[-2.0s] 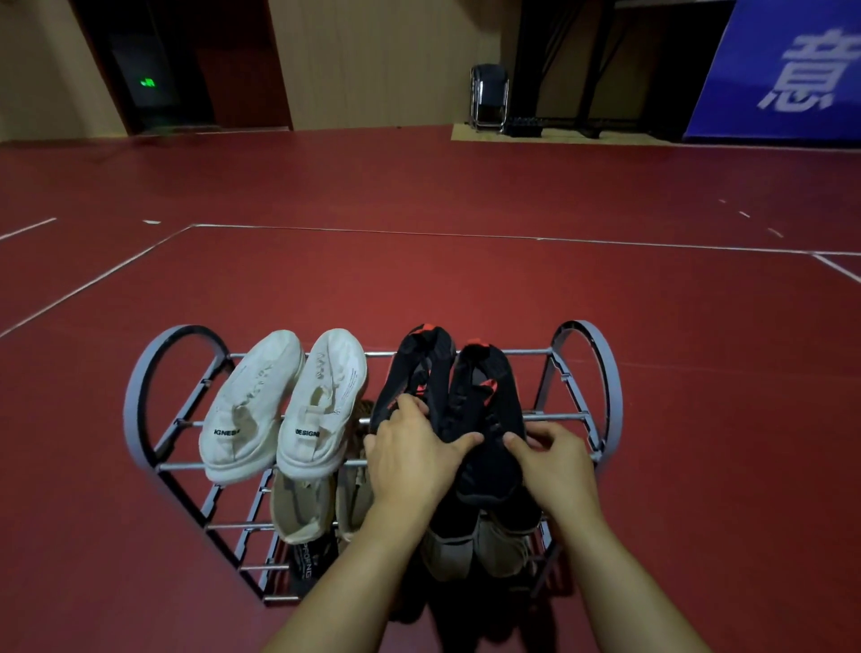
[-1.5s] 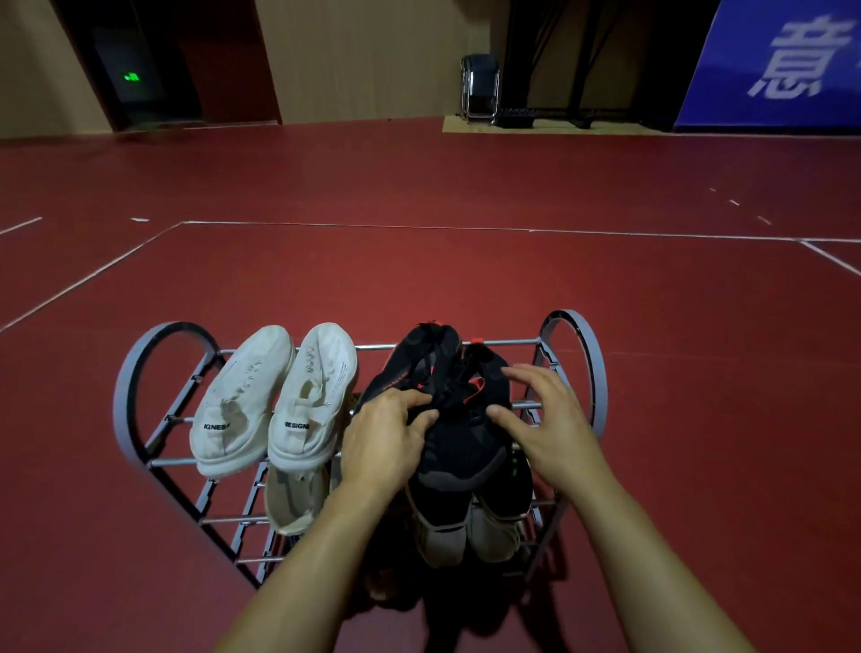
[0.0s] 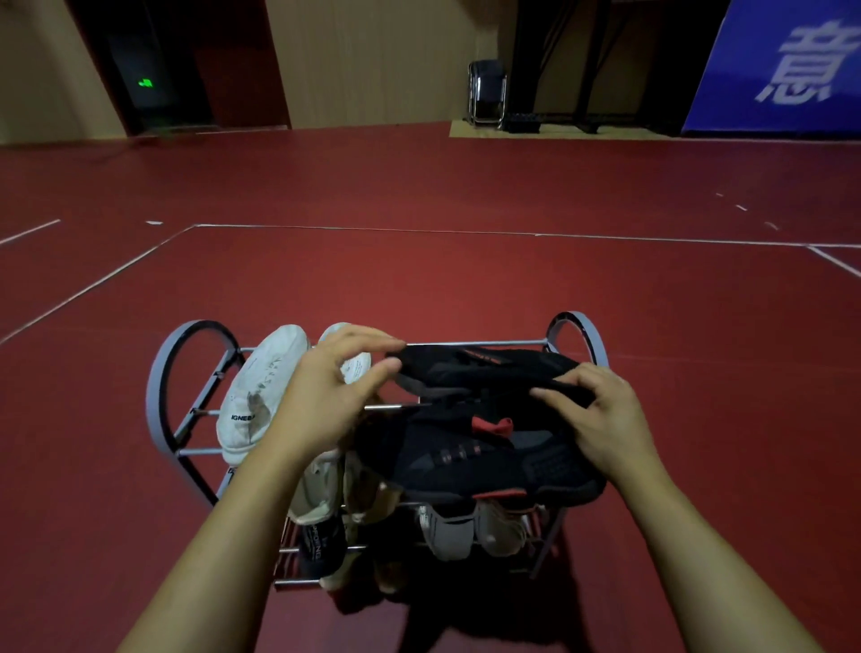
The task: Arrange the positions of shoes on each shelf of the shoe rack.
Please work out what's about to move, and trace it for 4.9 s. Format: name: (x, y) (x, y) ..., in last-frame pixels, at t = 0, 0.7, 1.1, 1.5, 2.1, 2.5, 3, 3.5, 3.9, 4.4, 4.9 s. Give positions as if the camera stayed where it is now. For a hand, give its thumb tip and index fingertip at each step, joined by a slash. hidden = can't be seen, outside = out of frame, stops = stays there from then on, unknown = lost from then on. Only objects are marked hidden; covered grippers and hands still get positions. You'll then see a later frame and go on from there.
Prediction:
black sneaker with red tabs: (478, 455) (449, 395) (454, 397) (456, 396) (442, 385) stops
black sneaker with red tabs: (478, 368) (503, 375) (519, 391) (517, 388) (498, 374) (505, 380) stops
beige sneaker: (370, 485) (370, 485) (370, 485) (370, 485) (370, 485) (370, 485) (370, 485) (370, 485) (370, 485) (370, 485) (323, 539)
beige sneaker: (315, 487) (315, 487) (315, 487) (315, 487) (315, 487) (315, 487) (315, 487) (293, 476) (301, 472) (301, 472) (294, 490)
left hand: (396, 364)/(403, 348) (482, 468)/(462, 404) (492, 479)/(468, 416) (482, 474)/(451, 426) (461, 459)/(430, 385) (425, 554)/(407, 546) (331, 508)/(324, 496) (332, 485)/(316, 493) (365, 467)/(344, 488) (342, 467)/(332, 482) (325, 537)/(306, 541)
right hand: (534, 393)/(548, 396) (487, 399)/(502, 394) (525, 483)/(532, 427) (522, 468)/(521, 411) (493, 428)/(493, 370) (464, 511)/(464, 488) (425, 518)/(424, 480) (391, 501)/(394, 458) (416, 487)/(419, 446) (407, 491)/(409, 456) (366, 507)/(369, 471)

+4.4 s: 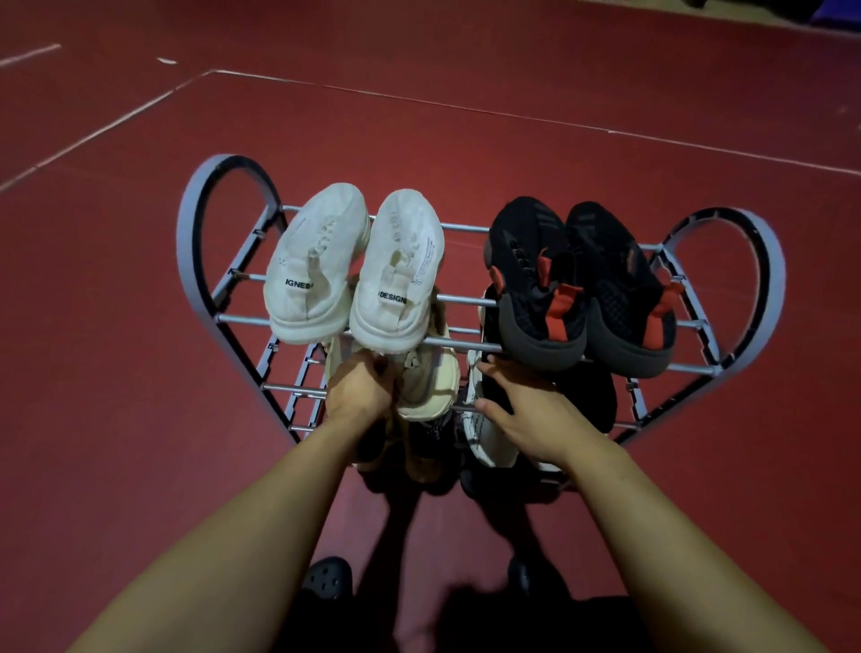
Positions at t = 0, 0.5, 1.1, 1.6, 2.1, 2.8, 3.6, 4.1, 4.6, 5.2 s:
beige sneaker: (428, 377) (392, 439) (386, 463) (380, 453) (355, 449) (335, 406) (347, 397) (348, 397) (353, 379) (360, 372)
beige sneaker: (352, 361) (352, 380) (342, 386) (335, 382) (343, 381) (391, 371) (404, 401) (408, 401) (412, 381) (414, 377)
left hand: (395, 361)/(381, 375) (379, 433)/(358, 434) (375, 454)/(355, 446) (365, 452)/(346, 445) (340, 419)/(322, 414) (323, 403)/(321, 375) (364, 450)/(342, 408) (359, 455)/(336, 409) (359, 426)/(343, 393) (370, 404)/(342, 342)
right hand: (478, 399)/(479, 360) (430, 409)/(432, 371) (375, 410)/(385, 389) (365, 392)/(385, 401) (390, 365)/(383, 394) (351, 401)/(347, 385) (390, 464)/(397, 411) (392, 468)/(409, 421) (409, 420)/(412, 394) (406, 409)/(419, 358)

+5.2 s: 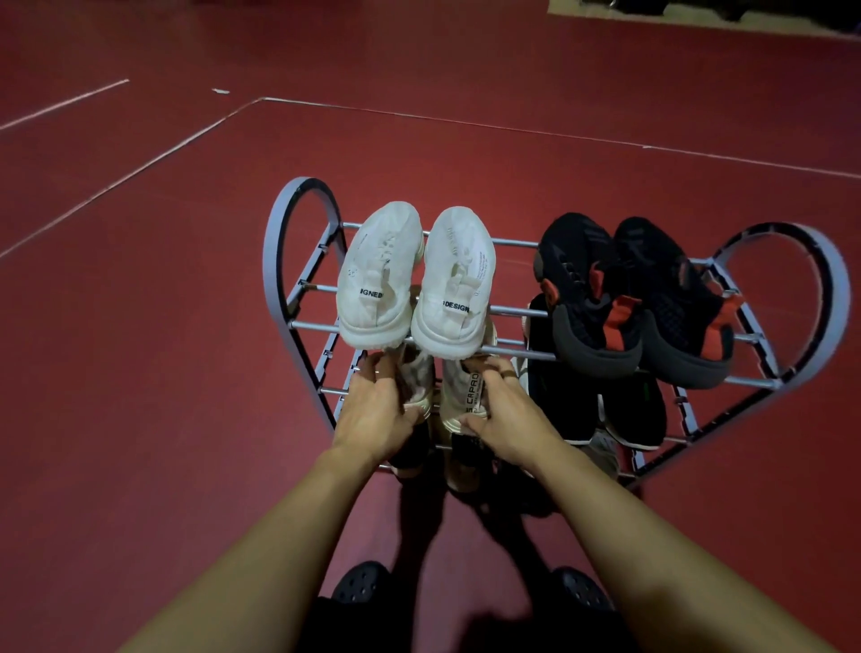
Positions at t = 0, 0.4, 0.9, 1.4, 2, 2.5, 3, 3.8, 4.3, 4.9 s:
beige sneaker: (464, 385) (483, 371) stops
black sneaker with green stripes and white sole: (631, 408) (631, 408) (636, 409) (638, 418) (635, 440) (634, 444) (639, 446) (626, 505) (613, 552) (591, 564)
black sneaker with green stripes and white sole: (560, 390) (560, 390) (565, 392) (563, 393) (564, 417) (559, 428) (557, 429) (594, 430) (615, 462) (600, 476)
left hand: (423, 410)/(396, 350) (494, 394)/(478, 367) (596, 423)/(581, 409) (593, 431)/(587, 431) (618, 456)/(586, 445) (610, 402)/(590, 418) (609, 402)/(584, 410) (625, 452)/(601, 450) (615, 487)/(597, 480) (578, 482)/(551, 471)
right hand: (458, 416)/(469, 368) (519, 426)/(524, 380) (639, 435)/(658, 426) (639, 444)/(661, 428) (646, 481)/(670, 454) (645, 447)/(621, 430) (637, 437)/(614, 434) (707, 430)/(685, 423) (668, 478)/(648, 509) (705, 627)/(724, 572)

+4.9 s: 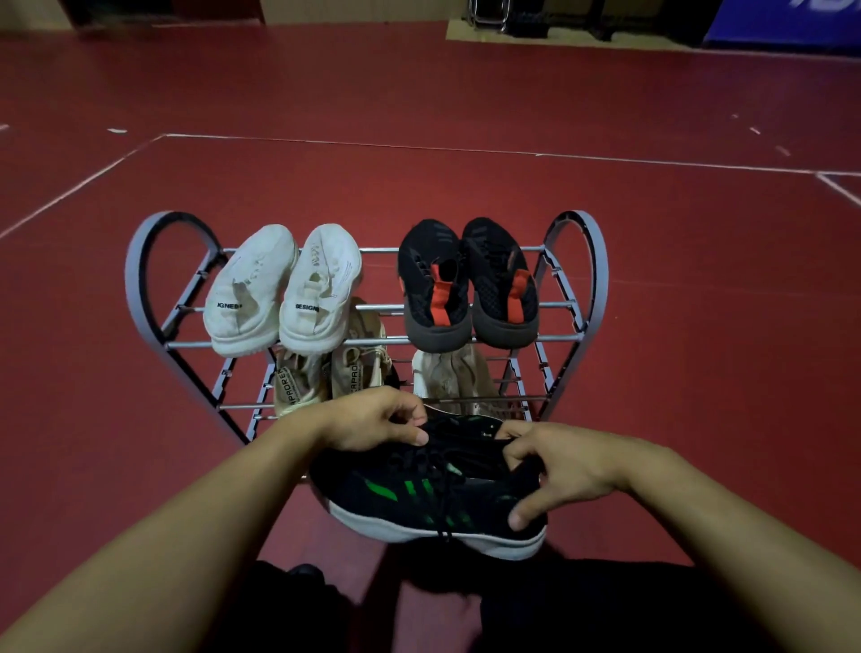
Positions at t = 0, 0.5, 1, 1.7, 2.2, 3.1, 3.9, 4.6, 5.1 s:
black sneaker with green stripes and white sole: (433, 498) (466, 477) (487, 432) (448, 392) (445, 399) (439, 383) stops
black sneaker with green stripes and white sole: (451, 431) (479, 412) (505, 377) (504, 378) (496, 393) (496, 377) stops
white knit sneaker with green heel mark: (474, 380) (474, 380) (474, 380) (474, 380) (474, 380) (474, 380) (474, 380) (495, 365) (495, 383)
white knit sneaker with green heel mark: (435, 377) (435, 377) (435, 377) (435, 377) (435, 377) (435, 377) (435, 377) (447, 419) (443, 433)
left hand: (427, 438)/(407, 433) (452, 415)/(433, 414) (444, 388)/(436, 365) (440, 426)/(434, 347) (460, 442)/(433, 382) (448, 404)/(434, 403) (445, 441)/(426, 446) (443, 453)/(447, 443) (442, 458)/(431, 473)
right hand: (507, 522)/(528, 481) (527, 491)/(560, 464) (518, 456)/(564, 444) (445, 388)/(466, 394) (489, 428)/(512, 380) (493, 397)/(486, 406) (497, 449)/(506, 436) (495, 460)/(486, 448) (483, 467)/(497, 483)

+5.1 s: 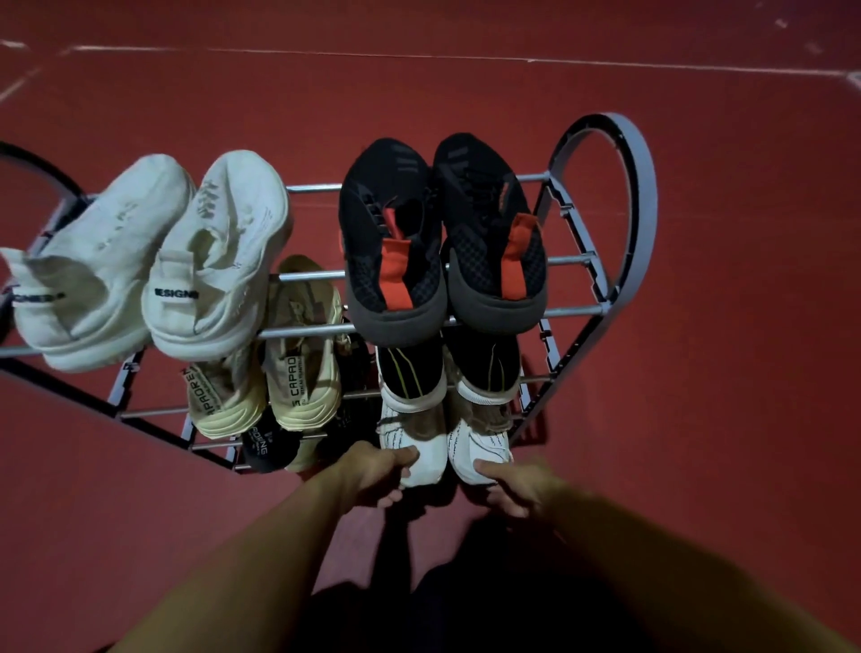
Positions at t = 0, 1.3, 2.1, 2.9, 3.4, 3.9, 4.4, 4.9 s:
white knit sneaker with green heel mark: (479, 442) (467, 451) (425, 546) (377, 619) (392, 591) (380, 535) (381, 485) (400, 444)
white knit sneaker with green heel mark: (414, 444) (402, 442) (402, 463) (400, 499) (483, 589) (450, 598) (450, 521) (473, 452)
left hand: (420, 456)/(407, 475) (445, 437)/(435, 423) (402, 508)/(375, 506) (352, 549)/(349, 522) outside/(431, 565) (393, 627)/(381, 564) (388, 576)/(367, 532) (421, 506)/(390, 481)
right hand: (471, 464)/(487, 483) (475, 465)/(473, 466) (462, 500)/(440, 447) (433, 553)/(466, 542) (443, 543)/(490, 544) (426, 583)/(450, 565) (461, 606)/(479, 557) (491, 504)/(491, 493)

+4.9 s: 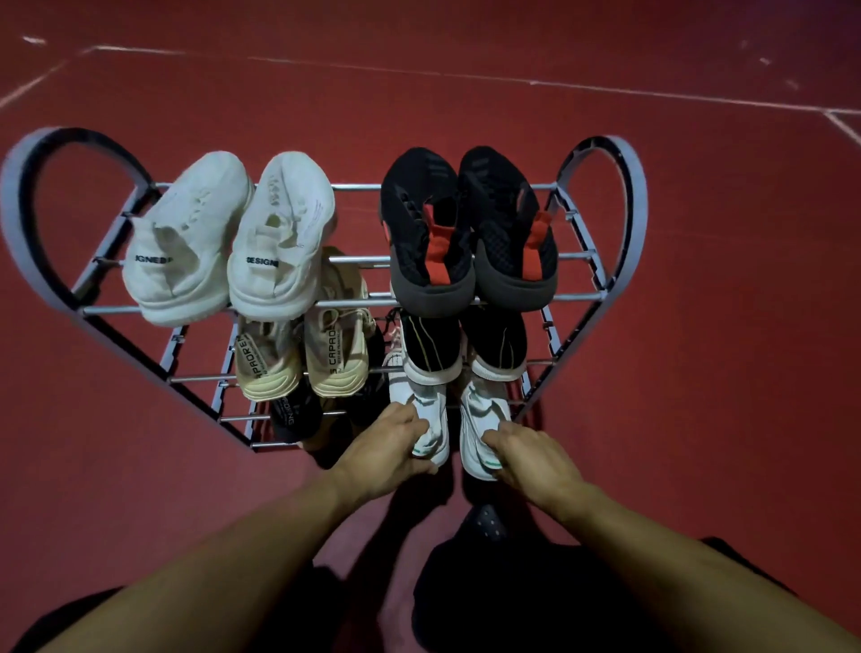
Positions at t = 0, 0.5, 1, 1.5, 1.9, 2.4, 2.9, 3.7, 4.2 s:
white knit sneaker with green heel mark: (420, 415) (413, 409) (414, 408) (424, 397) (422, 399) (417, 385) stops
white knit sneaker with green heel mark: (484, 424) (475, 418) (476, 417) (470, 397) stops
left hand: (439, 468)/(412, 445) (423, 440)/(421, 405) (428, 444)/(402, 407) (430, 411)/(421, 393) (416, 411)/(410, 392) (351, 460)/(344, 456) (267, 458)/(262, 427) (278, 422)/(280, 400) (299, 419)/(293, 384)
right hand: (500, 468)/(501, 457) (480, 437)/(488, 418) (476, 446)/(486, 432) (472, 407)/(473, 397) (472, 405)/(476, 401) (441, 435)/(449, 422) (368, 443)/(376, 406) (332, 410)/(345, 394) (344, 426)/(361, 408)

